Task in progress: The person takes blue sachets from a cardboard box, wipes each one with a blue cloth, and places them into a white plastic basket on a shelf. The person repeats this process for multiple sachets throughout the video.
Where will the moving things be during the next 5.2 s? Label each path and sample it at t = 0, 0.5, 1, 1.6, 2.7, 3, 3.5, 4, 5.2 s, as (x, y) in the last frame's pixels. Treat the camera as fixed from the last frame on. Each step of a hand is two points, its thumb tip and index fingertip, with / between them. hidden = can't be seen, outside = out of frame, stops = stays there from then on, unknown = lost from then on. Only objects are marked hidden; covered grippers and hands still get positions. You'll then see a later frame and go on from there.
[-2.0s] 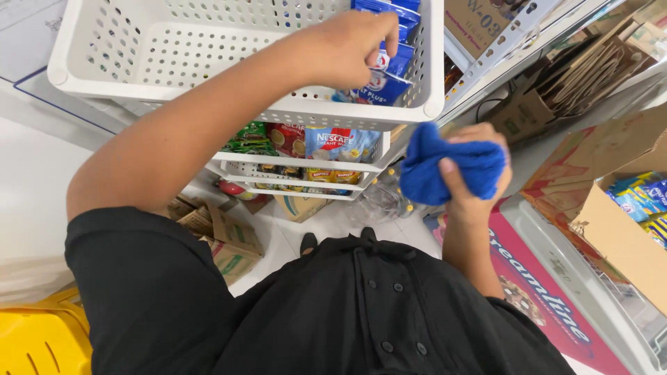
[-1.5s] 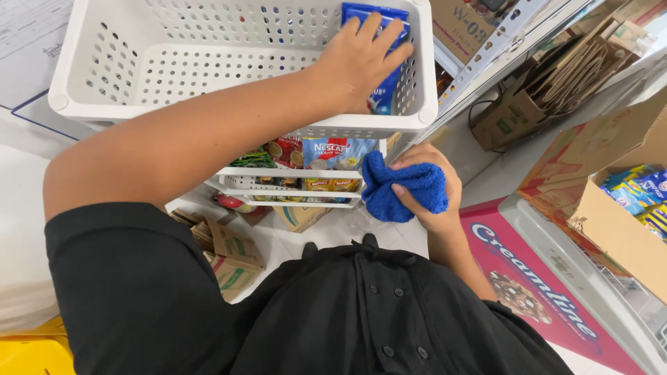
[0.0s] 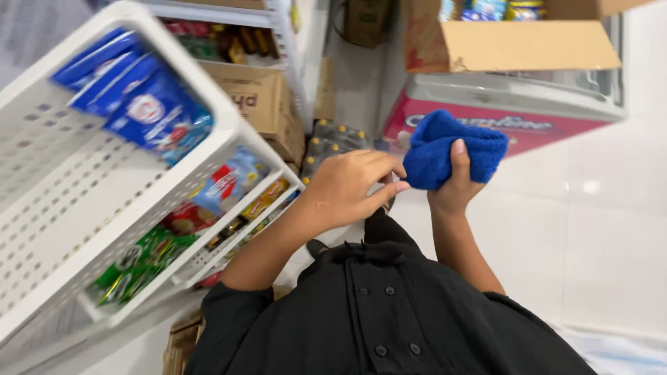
blue cloth: (453, 151) (603, 76) outside (470, 61) (467, 75) (469, 69) (472, 68) (509, 4) (544, 37)
blue milk sachet: hidden (496, 26) (496, 26) (496, 26) (496, 26) (480, 43) (460, 66) outside (563, 22)
left hand: (403, 185)/(399, 176) (505, 90)/(499, 83) (499, 42)/(493, 31) (493, 38)/(476, 42) (497, 5)/(489, 7) (459, 77)/(448, 76) (459, 71)/(445, 63) (490, 16)/(478, 6) (547, 38)/(536, 4)
right hand: (460, 138)/(475, 137) (611, 64)/(641, 66) outside (462, 63)/(460, 52) (454, 72)/(454, 63) (458, 65)/(457, 56) (464, 63)/(460, 52) (495, 10)/outside (528, 27)/(552, 18)

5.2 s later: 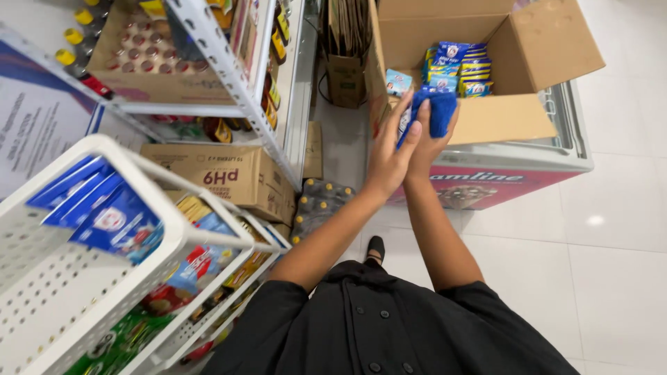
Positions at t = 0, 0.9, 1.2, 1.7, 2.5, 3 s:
blue cloth: (437, 111) (357, 216) (362, 241) (321, 299) (301, 306) (333, 262)
blue milk sachet: (404, 124) (315, 272) (315, 256) (286, 234) (265, 272) (282, 281)
left hand: (421, 123)/(412, 92) (324, 278)/(324, 245) (314, 253)/(297, 230) (295, 262)/(275, 201) (247, 301)/(261, 251) (253, 298)/(283, 277)
right hand: (421, 105)/(441, 95) (341, 212)/(356, 204) (383, 232)/(354, 206) (315, 313)/(322, 257) (280, 315)/(292, 271) (325, 256)/(348, 237)

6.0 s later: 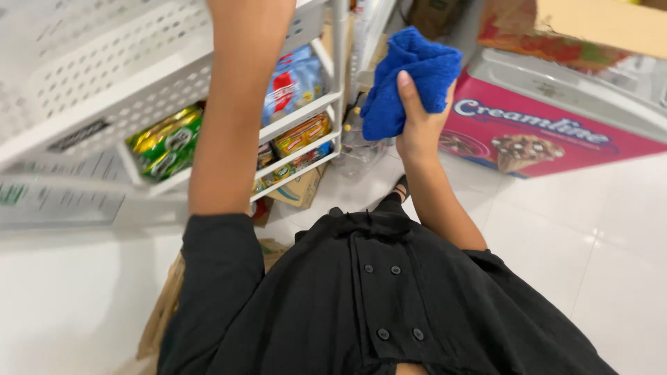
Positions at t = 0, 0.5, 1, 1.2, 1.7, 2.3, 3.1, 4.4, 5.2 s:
blue cloth: (411, 81) (575, 81) (663, 33) (611, 16) (520, 58) (564, 7) (632, 9) (436, 161) (490, 184)
blue milk sachet: hidden hidden outside outside outside outside outside (497, 77) (491, 168)
right hand: (405, 80)/(430, 60) (567, 75)/(599, 73) (664, 15)/outside (603, 6)/outside (514, 68)/(506, 59) (556, 13)/outside outside (432, 148)/(454, 129) (496, 169)/(506, 144)

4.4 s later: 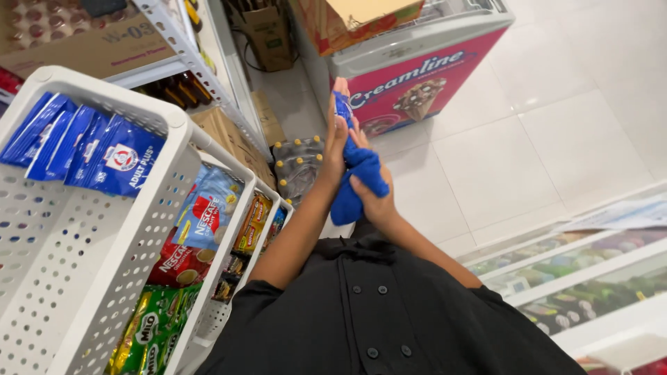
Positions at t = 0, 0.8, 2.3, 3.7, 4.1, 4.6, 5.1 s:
blue cloth: (359, 182) (410, 162) (369, 138) (293, 127) (288, 137) (345, 107) (426, 24)
blue milk sachet: (343, 110) (395, 166) (287, 179) hidden (143, 176) (132, 190) (132, 190)
left hand: (342, 118)/(338, 83) (409, 172)/(396, 123) (283, 158)/(277, 152) unknown
right hand: (347, 176)/(350, 149) (404, 151)/(396, 124) (356, 151)/(362, 118) (290, 129)/(295, 105) (283, 138)/(291, 105) (337, 121)/(350, 92) (406, 31)/(435, 5)

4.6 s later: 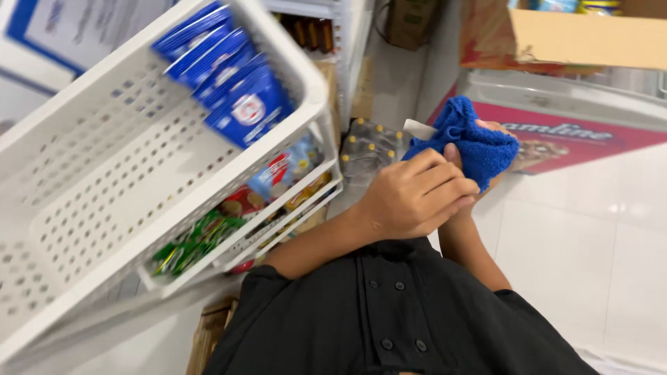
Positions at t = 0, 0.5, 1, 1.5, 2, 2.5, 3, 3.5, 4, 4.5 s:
blue cloth: (467, 141) (588, 99) (590, 59) (558, 68) (559, 47) (554, 21) outside outside (607, 82) (561, 134)
blue milk sachet: hidden (560, 2) (560, 2) (560, 2) (566, 5) outside outside outside outside (660, 153)
left hand: (474, 195)/(478, 185) (585, 106)/(583, 100) (552, 72)/(555, 55) (524, 41)/(510, 28) (533, 32)/(526, 27) (526, 23)/(518, 25) outside outside (600, 102)/(590, 97) (581, 162)/(561, 142)
right hand: (451, 148)/(480, 129) (563, 94)/(611, 86) (577, 55)/(594, 34) (555, 56)/(571, 49) (554, 25)/(557, 29) (555, 7)/outside outside outside (611, 71)/(616, 61) (560, 125)/(563, 115)

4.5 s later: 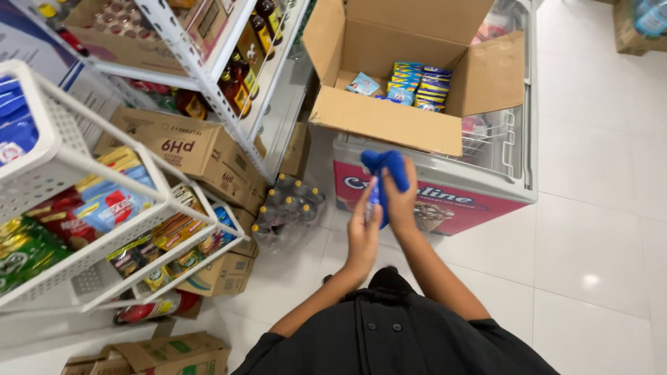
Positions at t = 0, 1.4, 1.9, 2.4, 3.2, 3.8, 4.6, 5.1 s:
blue cloth: (388, 177) (361, 262) (283, 260) (229, 238) (80, 179) (137, 89) (59, 198) (48, 199)
blue milk sachet: (373, 198) (338, 244) (211, 263) (84, 272) outside outside outside (13, 151)
left hand: (381, 204)/(376, 184) (315, 227)/(316, 204) (229, 225)/(226, 214) (148, 235)/(156, 220) (86, 183)/(48, 163) outside (66, 164)/(8, 106) (87, 150)/(49, 95)
right hand: (381, 169)/(392, 160) (347, 267)/(340, 229) (265, 259)/(271, 233) (207, 237)/(210, 211) (87, 186)/(36, 160) (153, 89)/(130, 67) (61, 206)/(31, 186) (52, 202)/(23, 184)

